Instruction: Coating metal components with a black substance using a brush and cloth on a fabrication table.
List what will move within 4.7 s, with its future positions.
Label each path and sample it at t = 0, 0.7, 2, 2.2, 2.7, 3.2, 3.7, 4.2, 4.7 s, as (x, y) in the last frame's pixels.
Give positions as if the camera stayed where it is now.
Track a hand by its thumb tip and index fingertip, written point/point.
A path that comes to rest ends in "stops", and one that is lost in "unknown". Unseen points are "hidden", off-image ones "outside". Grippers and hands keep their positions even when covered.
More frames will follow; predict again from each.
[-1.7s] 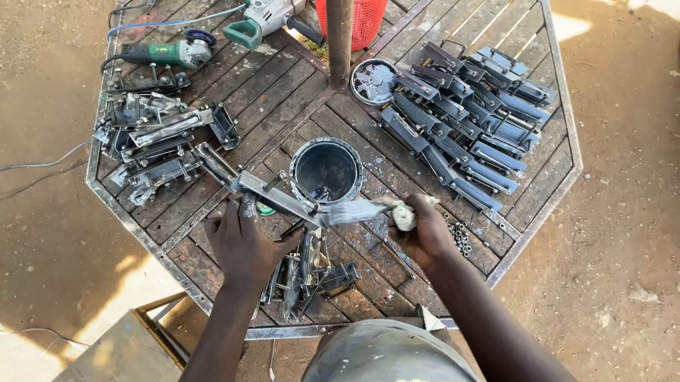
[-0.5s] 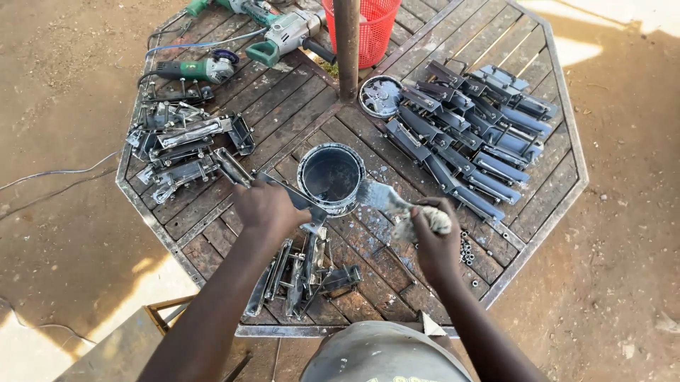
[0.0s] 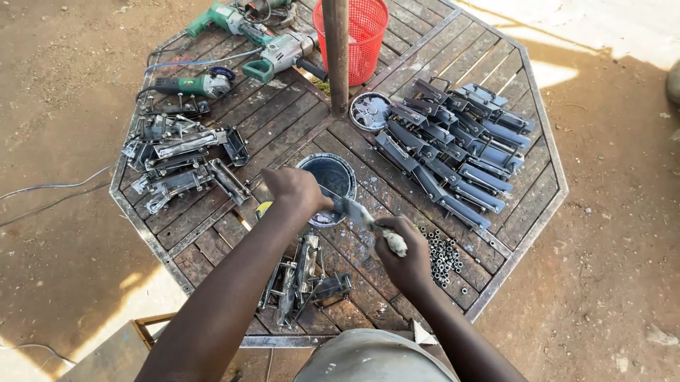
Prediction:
paintbrush with cloth-wrapped handle: (370, 221) (378, 219) (413, 183) (407, 184) (411, 186) (417, 220) (451, 203) (474, 144) (437, 148)
metal clamp bracket: (330, 198) (337, 187) (341, 197) (342, 196) (345, 191) (329, 181) (337, 190) (380, 252) (385, 261)
left hand: (334, 201)/(293, 189) (351, 199)/(307, 175) (349, 231)/(311, 184) (350, 229)/(310, 181) (361, 224)/(318, 181) (343, 213)/(298, 161) (350, 222)/(311, 170) (370, 282)/(359, 231) (375, 295)/(361, 227)
right hand: (376, 234)/(376, 225) (379, 223)/(379, 216) (438, 173)/(428, 177) (428, 173)/(416, 175) (426, 172)/(416, 176) (440, 203)/(432, 209) (479, 197)/(470, 197) (509, 114)/(486, 119) (459, 121)/(444, 128)

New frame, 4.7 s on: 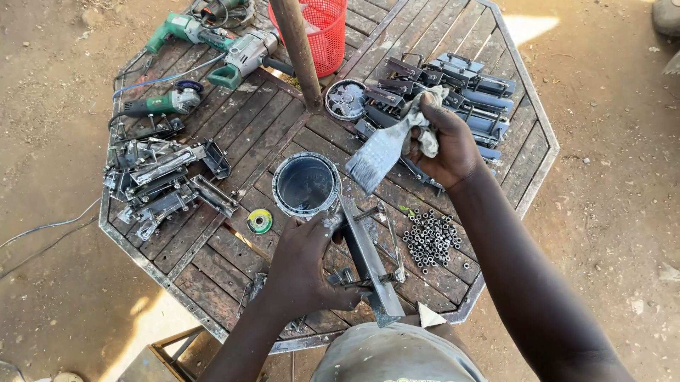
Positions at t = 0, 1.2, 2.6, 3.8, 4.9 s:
paintbrush with cloth-wrapped handle: (397, 138) (335, 167) (323, 164) stops
metal clamp bracket: (369, 258) (286, 278) (298, 257) (304, 217) (315, 226)
left hand: (362, 295)/(341, 227) (295, 274)/(271, 301) (282, 244)/(311, 274) (288, 205)/(318, 237) (296, 213)/(317, 246)
right hand: (422, 101)/(409, 111) (348, 175)/(344, 172) (375, 230)/(373, 224) (349, 218)/(340, 208) (334, 242)/(341, 231)

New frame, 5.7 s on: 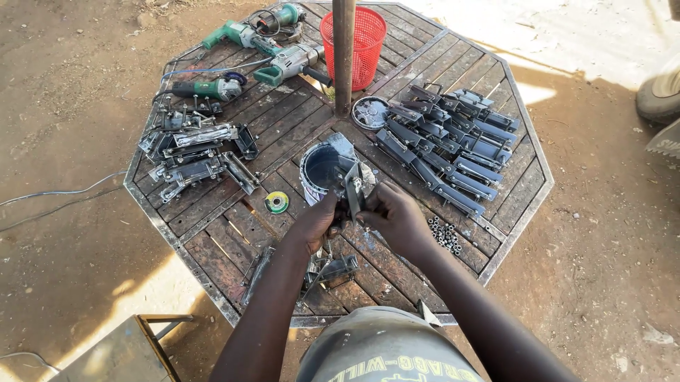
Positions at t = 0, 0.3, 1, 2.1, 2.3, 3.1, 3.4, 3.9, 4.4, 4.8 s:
metal clamp bracket: (354, 191) (355, 190) (360, 200) (450, 150) (457, 105) hidden hidden hidden hidden hidden
metal clamp bracket: hidden hidden hidden hidden hidden (277, 245) (277, 245) (289, 249) (269, 234) (290, 197)
left hand: (339, 184)/(346, 211) (343, 180)/(352, 208) (340, 181)/(356, 225) (387, 228)/(396, 237) (391, 229)/(396, 237) (369, 214)/(373, 221) (318, 233)/(312, 241) (294, 256)/(271, 256) (267, 245)/(259, 244) (274, 201)/(274, 203)
right hand: (361, 213)/(375, 207) (359, 214)/(371, 209) (368, 219)/(370, 185) (459, 146)/(454, 149) (462, 100)/(461, 108) (422, 145)/(422, 145) (394, 263)/(385, 265) (385, 238)/(381, 236) (333, 243)/(333, 241) (288, 215)/(292, 204)

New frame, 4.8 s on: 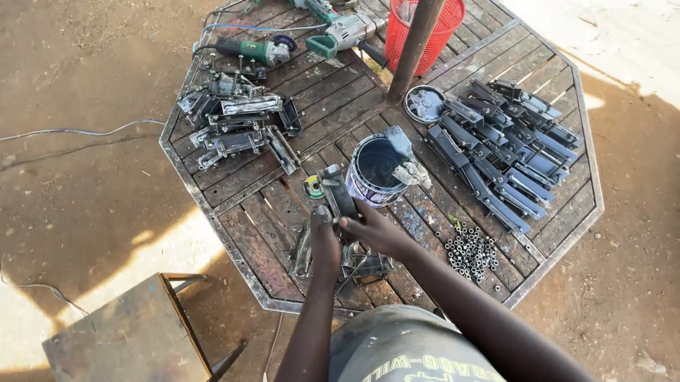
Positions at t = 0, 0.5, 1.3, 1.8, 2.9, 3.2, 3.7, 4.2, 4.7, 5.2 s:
paintbrush with cloth-wrapped handle: (407, 157) (407, 157) (407, 157) (407, 157) (407, 157) (407, 157) (404, 156) (418, 127) (406, 138) (383, 151)
metal clamp bracket: (338, 197) (351, 223) (346, 229) (352, 218) (373, 240) (389, 226) (350, 200) (330, 181) (320, 177) (309, 182)
left hand: (325, 204)/(320, 202) (334, 223)/(344, 227) (341, 217)/(339, 216) (346, 226)/(356, 228) (366, 229)/(372, 234) (388, 239)/(387, 237) (350, 225)/(341, 219) (338, 206)/(322, 202) (323, 193)/(310, 196) (313, 198)/(314, 208)
right hand: (339, 222)/(340, 206) (363, 231)/(352, 233) (388, 221)/(387, 220) (360, 239)/(370, 232) (379, 216)/(381, 206) (406, 196)/(404, 198) (415, 166)/(430, 168) (427, 138)/(432, 133) (412, 131)/(411, 129) (384, 150)/(383, 140)

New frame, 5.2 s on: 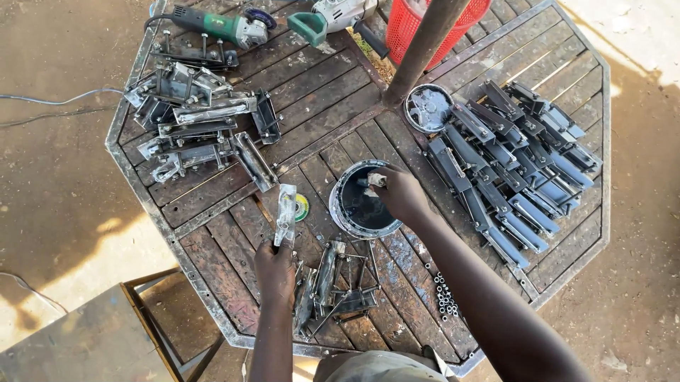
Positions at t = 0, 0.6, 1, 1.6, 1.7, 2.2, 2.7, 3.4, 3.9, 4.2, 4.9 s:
paintbrush with cloth-wrapped handle: (373, 184) (405, 191) (390, 221) (443, 202) (451, 195) (434, 186) (426, 156) (427, 172) (434, 246) (426, 194) (389, 179)
metal clamp bracket: (285, 215) (308, 213) (314, 224) (347, 229) (357, 223) (359, 211) (357, 204) (350, 208) (363, 201) (347, 222) (324, 226)
left hand: (288, 240)/(288, 249) (300, 239)/(303, 239) (300, 250)/(302, 248) (323, 256)/(329, 254) (332, 253)/(338, 249) (333, 230)/(334, 221) (321, 221)/(336, 221) (318, 226)/(331, 233) (328, 229)/(343, 237) (322, 253)/(332, 247) (306, 259)/(306, 251)
right hand: (374, 185)/(374, 170) (417, 179)/(419, 180) (387, 221)/(388, 213) (454, 199)/(453, 194) (465, 190)/(455, 185) (447, 179)/(442, 172) (432, 149)/(429, 140) (430, 169)/(428, 162) (433, 249)/(431, 229) (425, 197)/(421, 188) (388, 186)/(394, 178)

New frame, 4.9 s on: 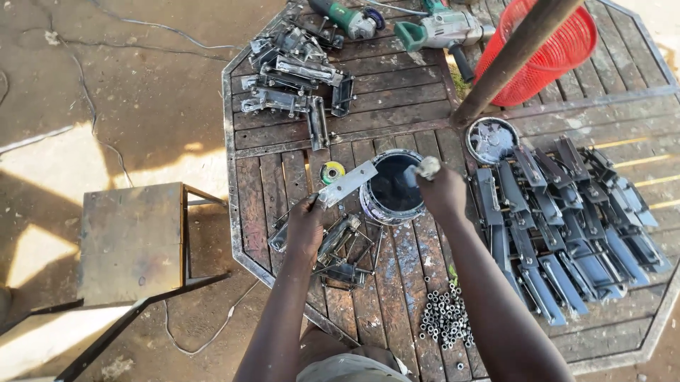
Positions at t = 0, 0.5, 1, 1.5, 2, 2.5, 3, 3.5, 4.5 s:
paintbrush with cloth-wrapped handle: (421, 171) (440, 180) (434, 186) (441, 185) (468, 194) (460, 208) (475, 207) (463, 214) (458, 250)
metal clamp bracket: (347, 185) (383, 190) (386, 192) (385, 192) (392, 205) (403, 199) (407, 198) (414, 194) (414, 193)
left hand: (321, 202)/(324, 201) (355, 199)/(363, 195) (365, 201)/(368, 193) (359, 195)/(368, 193) (358, 209)/(358, 212) (367, 208)/(363, 216) (375, 204)/(372, 211) stops
right hand: (417, 176)/(426, 174) (450, 177)/(458, 168) (443, 177)/(451, 167) (448, 181)/(456, 171) (479, 197)/(488, 184) (465, 207)/(476, 198) (480, 206)/(493, 202) (465, 216)/(479, 204) (449, 250)/(455, 241)

